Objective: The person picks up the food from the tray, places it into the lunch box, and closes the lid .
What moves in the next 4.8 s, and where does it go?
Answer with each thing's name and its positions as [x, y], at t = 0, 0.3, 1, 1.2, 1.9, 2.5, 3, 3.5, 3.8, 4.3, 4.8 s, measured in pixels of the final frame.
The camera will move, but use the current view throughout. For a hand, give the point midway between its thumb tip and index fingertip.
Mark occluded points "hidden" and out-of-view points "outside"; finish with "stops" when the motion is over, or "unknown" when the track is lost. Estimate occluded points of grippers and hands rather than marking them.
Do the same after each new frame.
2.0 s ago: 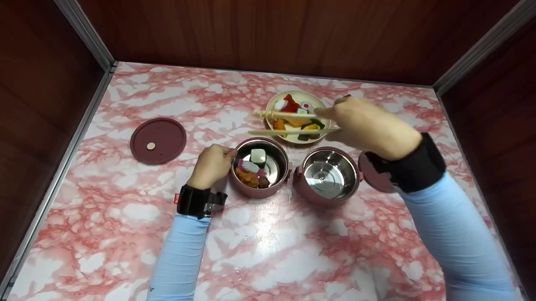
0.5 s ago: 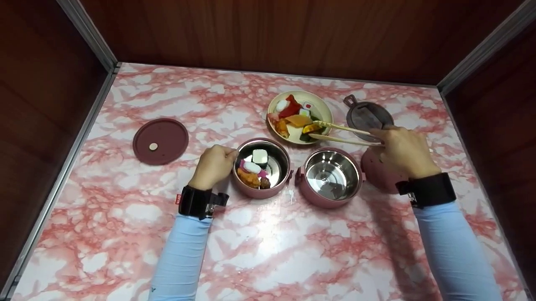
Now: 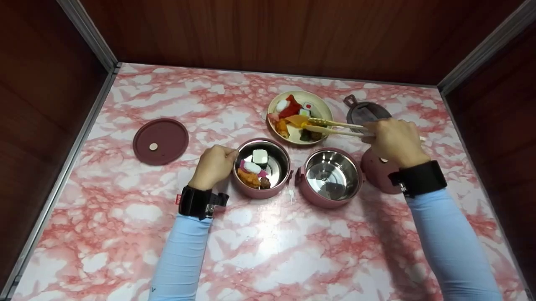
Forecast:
cream-colored tongs: [348, 129] [350, 123] [316, 158] [312, 160] [303, 162] [302, 160] [329, 138] [358, 129] [358, 133] [354, 132] [348, 133]
yellow food piece: [313, 126] [312, 117] [269, 152] [269, 159] [272, 167] stops
brown meatball: [316, 135] [316, 135] [316, 135] [316, 135] [316, 135] [316, 135] [316, 135] [316, 135] [316, 135] [315, 132] [306, 125]
right hand: [368, 134] [372, 129] [343, 158] [337, 162] [333, 165] [332, 158] [349, 138] [383, 136] [382, 142] [380, 140] [373, 141]

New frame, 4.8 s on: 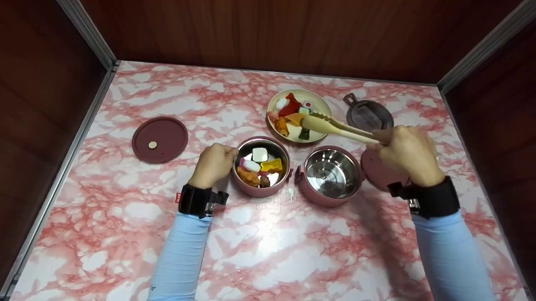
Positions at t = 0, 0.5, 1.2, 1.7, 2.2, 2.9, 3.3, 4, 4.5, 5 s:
cream-colored tongs: [348, 131] [320, 160] [316, 160] [340, 141] [356, 136] [364, 142] [362, 143] [342, 134] [330, 114] [329, 110]
brown meatball: [306, 123] [276, 160] [274, 174] stops
right hand: [373, 139] [347, 160] [343, 163] [366, 153] [377, 152] [381, 153] [375, 155] [360, 139] [355, 115] [358, 106]

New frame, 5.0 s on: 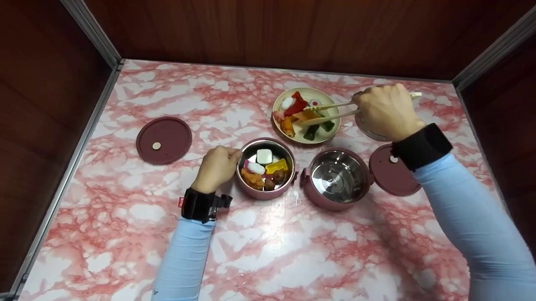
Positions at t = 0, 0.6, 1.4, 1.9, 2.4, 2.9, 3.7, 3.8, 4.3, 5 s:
cream-colored tongs: [337, 111] [326, 136] [302, 149] [324, 131] [371, 142] [389, 149] [389, 153] [388, 151] [385, 152] [365, 128]
flat orange food slice: [305, 117] [282, 147] [270, 168] stops
left hand: [247, 150] [248, 153] [248, 152] [247, 151] [247, 152] [244, 157] [329, 166] [330, 167] [320, 170] [320, 169]
right hand: [367, 107] [352, 127] [334, 132] [350, 125] [401, 151] [415, 160] [409, 162] [408, 162] [406, 162] [385, 131]

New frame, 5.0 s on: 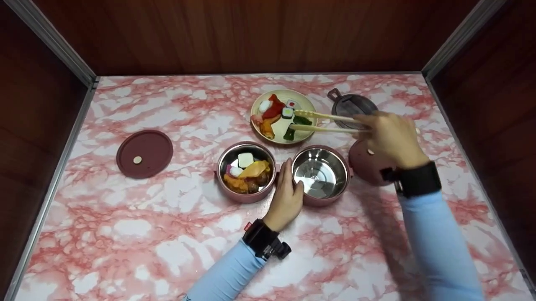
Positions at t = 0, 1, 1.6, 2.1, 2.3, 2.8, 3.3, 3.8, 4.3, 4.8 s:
cream-colored tongs: [338, 124] [303, 97] [303, 99] [306, 99] [315, 97] [362, 119] [352, 165] [346, 161] [357, 151] [347, 122]
red tuna sushi piece: [273, 110] [273, 110] [267, 111] [272, 108] [276, 104] [312, 136] [308, 185] [302, 182] stops
right hand: [357, 125] [321, 93] [322, 98] [326, 97] [337, 96] [392, 114] [386, 160] [381, 160] [383, 149] [368, 121]

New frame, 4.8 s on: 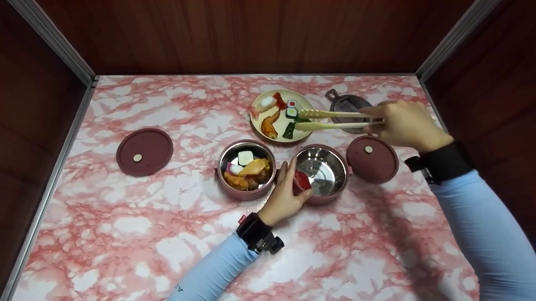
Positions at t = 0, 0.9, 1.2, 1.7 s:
cream-colored tongs: [345, 120] [290, 93] [288, 93] [298, 98]
right hand: [366, 119] [314, 85] [309, 85] [321, 93]

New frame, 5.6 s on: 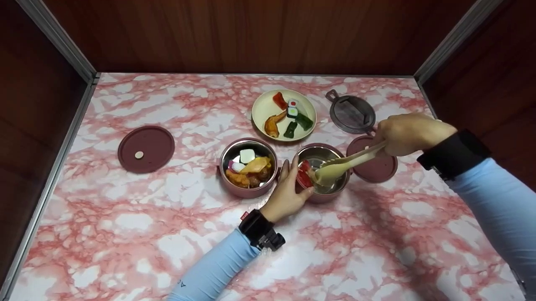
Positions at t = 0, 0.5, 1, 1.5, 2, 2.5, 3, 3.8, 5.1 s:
cream-colored tongs: [358, 158] [358, 119] [329, 107] [307, 102] [312, 106] [326, 106] [332, 106] [310, 116] [290, 94]
golden fried chicken piece: [271, 125] [271, 125] [271, 125] [271, 125] [274, 123] [278, 116] [283, 110] [265, 119] [261, 114]
right hand: [386, 153] [383, 118] [350, 103] [326, 98] [333, 99] [351, 107] [353, 108] [330, 118] [312, 82]

